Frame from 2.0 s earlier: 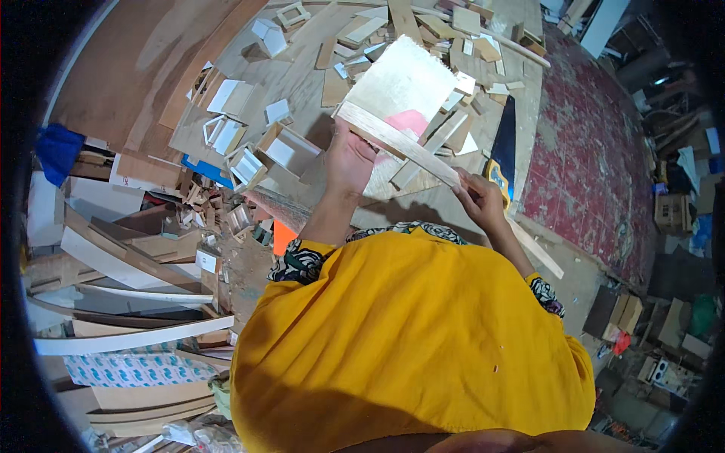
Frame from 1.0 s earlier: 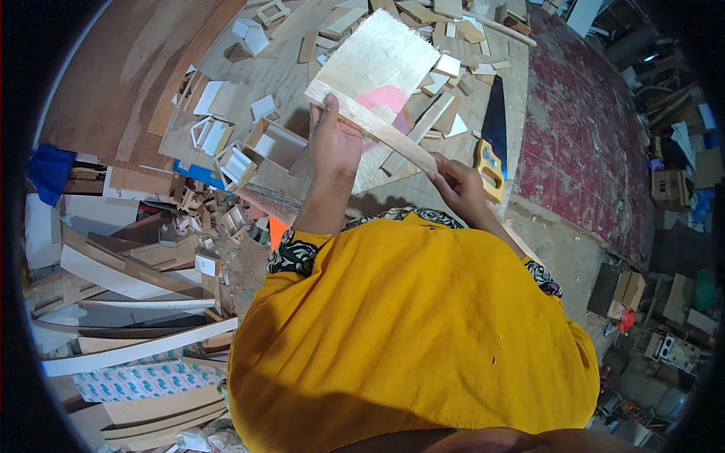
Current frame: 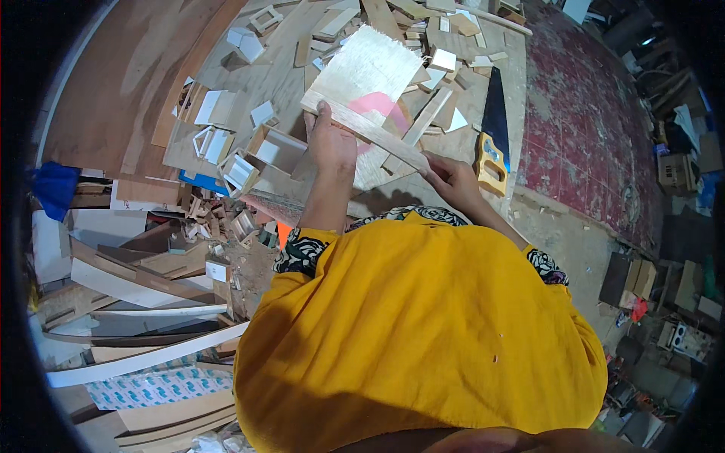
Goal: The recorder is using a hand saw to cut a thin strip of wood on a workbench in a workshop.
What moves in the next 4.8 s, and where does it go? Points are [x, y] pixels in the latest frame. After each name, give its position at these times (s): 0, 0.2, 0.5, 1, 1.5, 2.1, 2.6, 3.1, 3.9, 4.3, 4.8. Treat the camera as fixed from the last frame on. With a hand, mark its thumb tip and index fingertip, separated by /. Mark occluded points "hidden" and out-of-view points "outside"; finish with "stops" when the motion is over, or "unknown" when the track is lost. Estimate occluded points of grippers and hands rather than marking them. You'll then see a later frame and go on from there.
long thin wood strip: [406, 153] [400, 145] [389, 136] [387, 134] [381, 131] [379, 130] stops
pale plywood panel with pink mark and jagged edge: [365, 82] [380, 71] [389, 64] [393, 63] [390, 66] stops
left hand: [323, 102]/[318, 89] [333, 101]/[328, 86] [338, 101]/[335, 85] [341, 101]/[332, 79] [339, 100]/[331, 80] unknown
right hand: [424, 172]/[423, 156] [413, 161]/[407, 153] [409, 152]/[398, 147] [407, 151]/[398, 150] [401, 144]/[394, 142] [400, 142]/[395, 141] [398, 141]/[393, 144] [399, 143]/[391, 147] [398, 141]/[391, 145] [398, 140]/[391, 146] [392, 139]/[385, 144]

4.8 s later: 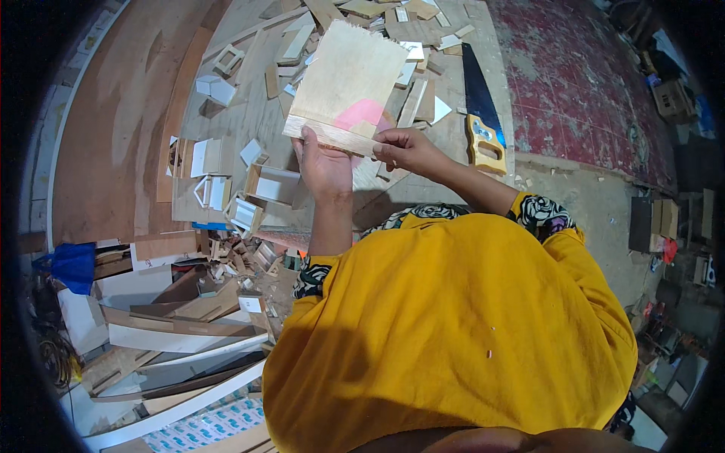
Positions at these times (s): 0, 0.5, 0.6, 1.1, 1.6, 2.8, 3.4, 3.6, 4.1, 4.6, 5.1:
long thin wood strip: [356, 143] [356, 146] [359, 146] [457, 131] [457, 108] [456, 101] [447, 92] [451, 86] [424, 97] [464, 144] [474, 153]
pale plywood panel with pink mark and jagged edge: [347, 84] [343, 90] [343, 94] [356, 99] stops
hand saw with yellow handle: [480, 111] [480, 111] [480, 111] [480, 111] [480, 111] [480, 111] [476, 109] [472, 106] [517, 130] [520, 212] [484, 234]
left hand: [303, 129]/[303, 111] [283, 137]/[303, 115] [289, 134]/[305, 117] [320, 120]/[331, 112] [324, 153]/[343, 153] [376, 180]/[379, 185] [383, 189]/[377, 176] [390, 196]/[382, 185] [381, 194]/[376, 189] [409, 202]/[400, 194] [425, 202]/[417, 194]
right hand: [376, 149]/[371, 154] [378, 152]/[371, 154] [381, 153]/[374, 153] [388, 158]/[382, 146] [399, 162]/[383, 152] [415, 167]/[396, 152] [477, 165]/[477, 152] [473, 162]/[473, 150] [529, 181]/[531, 170] [531, 277]/[530, 279] [510, 290]/[512, 293]

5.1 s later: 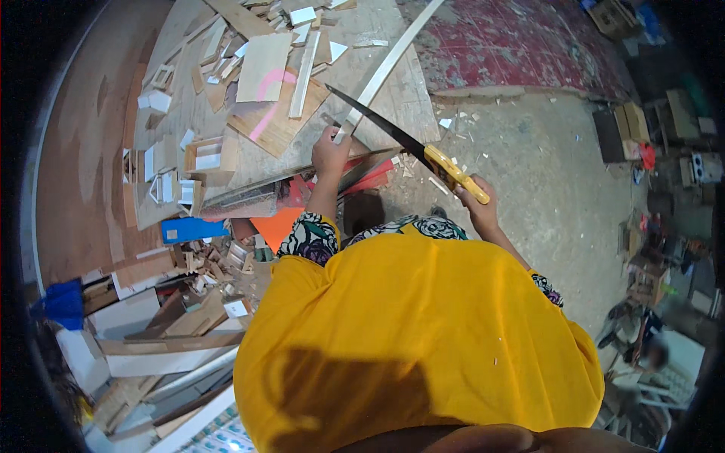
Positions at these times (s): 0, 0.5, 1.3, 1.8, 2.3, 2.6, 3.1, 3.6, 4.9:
hand saw with yellow handle: [410, 144] [407, 142] [391, 159] [391, 158] [376, 153] [386, 158] [402, 166] [402, 164] [387, 155]
left hand: [346, 136]/[338, 131] [341, 144]/[331, 142] [341, 158]/[330, 145] [341, 157]/[331, 146] [339, 160]/[330, 149] stops
right hand: [457, 190]/[461, 194] [459, 171]/[466, 174] [448, 192]/[455, 187] [445, 189]/[451, 186] [427, 183]/[432, 179] [436, 188]/[438, 186] [453, 200]/[456, 197] [451, 201]/[455, 197] [436, 190]/[434, 183]

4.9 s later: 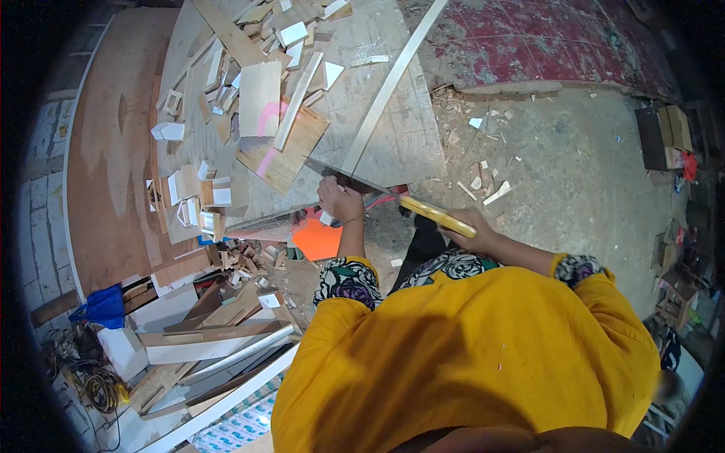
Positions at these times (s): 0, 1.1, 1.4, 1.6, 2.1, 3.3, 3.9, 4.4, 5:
hand saw with yellow handle: [389, 193] [396, 199] [395, 196] [361, 184] [391, 197] [407, 200] [409, 202] [405, 200] [401, 202]
right hand: [438, 232]/[437, 224] [447, 241]/[446, 233] [442, 234]/[441, 227] [417, 221]/[413, 212] [442, 235]/[444, 229] [456, 241]/[457, 235] [462, 244]/[463, 238] [458, 241]/[460, 237] [453, 254]/[461, 246]

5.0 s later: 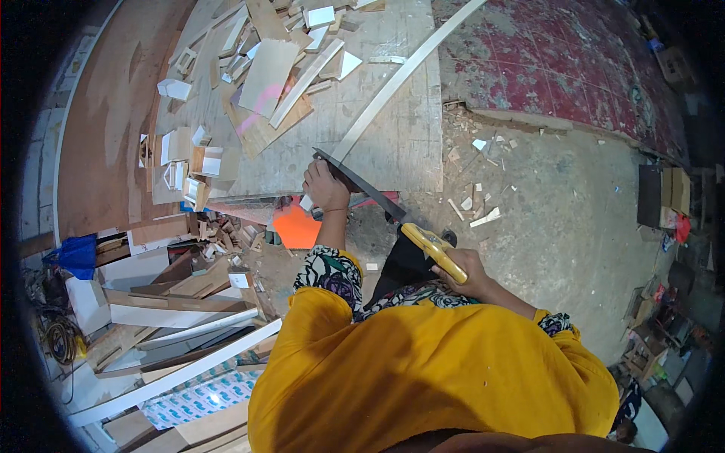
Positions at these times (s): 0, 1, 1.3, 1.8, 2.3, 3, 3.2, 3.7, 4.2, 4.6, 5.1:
hand saw with yellow handle: [392, 208] [394, 209] [400, 211] [398, 203] [390, 205] [396, 211] [390, 207] [389, 206] [388, 203] [385, 195] [376, 192]
right hand: [434, 271]/[443, 265] [440, 265]/[448, 261] [444, 269]/[454, 266] [449, 256]/[456, 250] [440, 265]/[448, 259] [437, 273]/[443, 266] [431, 267]/[435, 260] [435, 271]/[442, 261] [433, 259]/[439, 252] [430, 249]/[434, 243] [416, 244]/[419, 235]

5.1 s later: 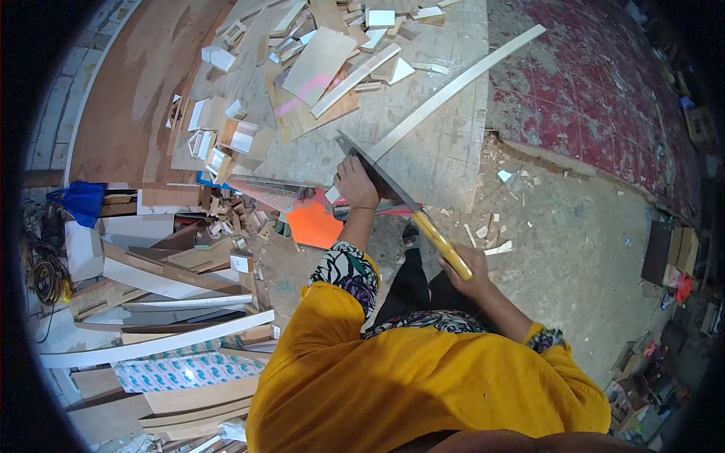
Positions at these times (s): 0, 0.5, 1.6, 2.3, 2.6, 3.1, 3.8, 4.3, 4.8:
long thin wood strip: [434, 102] [441, 107] [419, 96] [421, 95] [423, 94] [434, 103] [428, 104] [433, 109] [426, 102]
hand saw with yellow handle: [408, 200] [407, 198] [406, 202] [401, 201] [403, 201] [413, 207] [411, 208] [379, 175] [407, 207]
right hand: [437, 259]/[441, 252] [435, 255]/[438, 248] [438, 265]/[443, 263] [434, 264]/[440, 258] [433, 268]/[438, 261] [446, 272]/[454, 269] [445, 271]/[454, 270] [416, 242]/[421, 236] [439, 269]/[444, 265]

